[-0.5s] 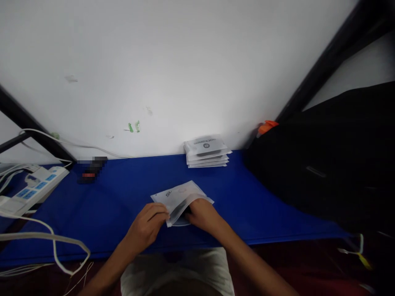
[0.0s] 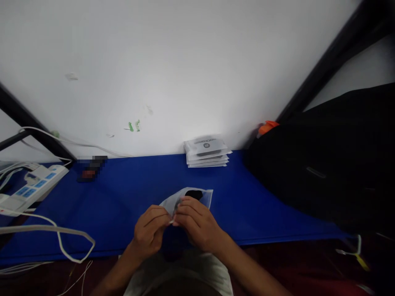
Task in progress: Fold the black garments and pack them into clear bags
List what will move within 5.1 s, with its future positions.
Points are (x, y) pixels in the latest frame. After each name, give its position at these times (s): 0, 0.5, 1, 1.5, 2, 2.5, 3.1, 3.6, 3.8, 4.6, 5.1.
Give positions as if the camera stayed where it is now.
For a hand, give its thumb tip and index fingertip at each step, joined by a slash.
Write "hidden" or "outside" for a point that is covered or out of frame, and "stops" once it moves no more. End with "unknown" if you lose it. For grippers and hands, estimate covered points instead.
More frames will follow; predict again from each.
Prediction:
clear bag with black garment: (185, 203) (176, 210) (205, 142) (208, 141) stops
left hand: (165, 219)/(172, 221) (153, 219)/(159, 220) (159, 197)/(162, 192) (164, 185)/(163, 176) (169, 188)/(167, 174) unknown
right hand: (175, 218)/(172, 219) (190, 214)/(182, 198) (214, 151)/(205, 139) (196, 166)/(193, 153) (177, 190)/(175, 177) stops

